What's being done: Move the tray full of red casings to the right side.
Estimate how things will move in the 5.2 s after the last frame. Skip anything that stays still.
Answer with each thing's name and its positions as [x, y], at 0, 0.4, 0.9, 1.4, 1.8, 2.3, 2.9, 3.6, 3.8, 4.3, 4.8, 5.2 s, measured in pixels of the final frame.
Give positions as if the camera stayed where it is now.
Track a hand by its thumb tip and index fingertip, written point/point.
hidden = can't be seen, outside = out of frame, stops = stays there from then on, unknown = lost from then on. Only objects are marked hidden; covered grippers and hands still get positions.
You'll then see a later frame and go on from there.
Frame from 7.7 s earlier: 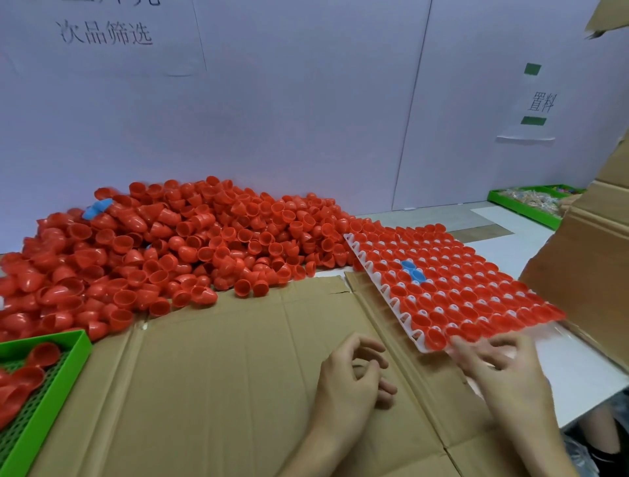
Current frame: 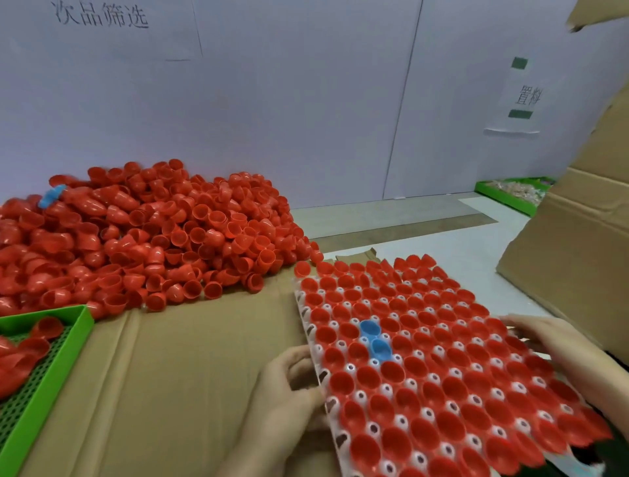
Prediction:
white tray filled with red casings: [418, 349] [427, 311] [418, 286] [410, 276] [411, 279] [414, 276] [406, 249] [409, 240] stops
left hand: [347, 392]/[331, 356] [359, 346]/[356, 322] [355, 308]/[357, 300] [356, 292]/[361, 289] [356, 296]/[360, 297] [351, 302]/[361, 293] [355, 274]/[360, 268] [385, 321]/[378, 290] [385, 329]/[379, 296] [375, 321]/[374, 308] [355, 258]/[364, 254] [354, 256]/[362, 253]
right hand: [503, 318]/[488, 328] [527, 411]/[519, 411] [466, 364]/[449, 353] [456, 335]/[442, 334] [503, 337]/[481, 332] [484, 313]/[475, 305] [460, 318]/[454, 295] [392, 298]/[397, 305] [396, 296]/[400, 305] [400, 302]/[397, 307] [444, 287]/[431, 293] [433, 289]/[430, 287]

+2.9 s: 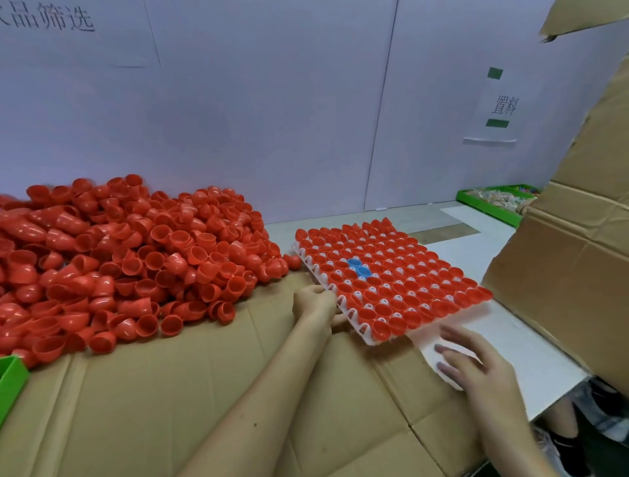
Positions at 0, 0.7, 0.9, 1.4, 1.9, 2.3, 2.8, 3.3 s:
white tray filled with red casings: [385, 270] [387, 264] [387, 264] [387, 266] [390, 261] [390, 262] [383, 250] [385, 239]
left hand: [331, 298]/[338, 291] [363, 353]/[357, 316] [364, 362]/[357, 324] [352, 355]/[352, 338] [332, 279]/[341, 275] [331, 277]/[339, 273] [331, 264]/[335, 262] [340, 294]/[353, 286]
right hand: [445, 349]/[436, 324] [371, 326]/[376, 335] [375, 325]/[380, 335] [379, 332]/[376, 338] [427, 310]/[413, 317] [415, 312]/[412, 310] [410, 295]/[405, 292] [388, 301]/[372, 289]

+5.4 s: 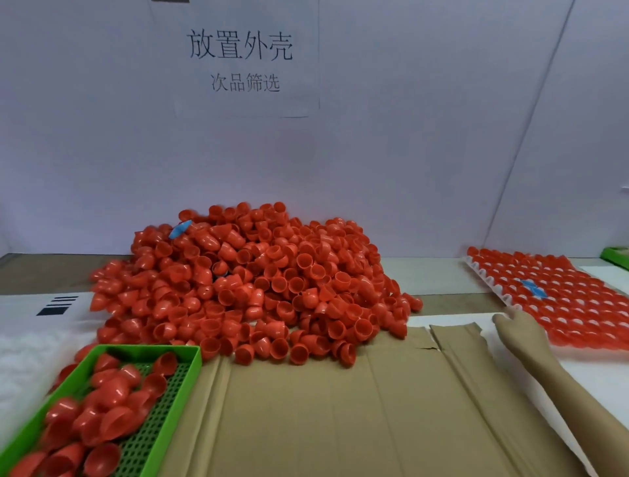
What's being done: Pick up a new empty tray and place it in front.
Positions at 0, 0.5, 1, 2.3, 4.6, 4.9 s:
empty white tray: [25, 374] [25, 374] [25, 374] outside outside [344, 460]

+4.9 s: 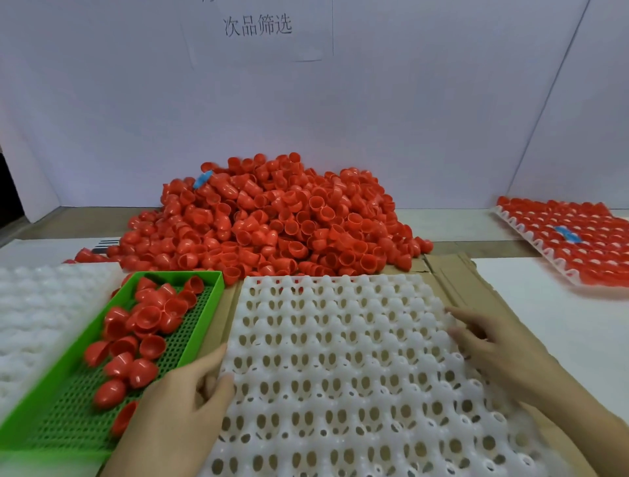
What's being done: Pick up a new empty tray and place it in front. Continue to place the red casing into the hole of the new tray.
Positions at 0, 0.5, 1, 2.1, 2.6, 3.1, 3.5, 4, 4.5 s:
empty white tray: [352, 369] [334, 340] [350, 364] hidden hidden [335, 342] stops
small bunch of red casings: hidden hidden hidden hidden [326, 269] [326, 269] [323, 265] [331, 257] [319, 235]
left hand: [227, 366]/[227, 327] [228, 344]/[215, 307] [237, 387]/[229, 338] unknown
right hand: [448, 319]/[440, 316] [413, 293]/[397, 293] [435, 325]/[423, 307] unknown

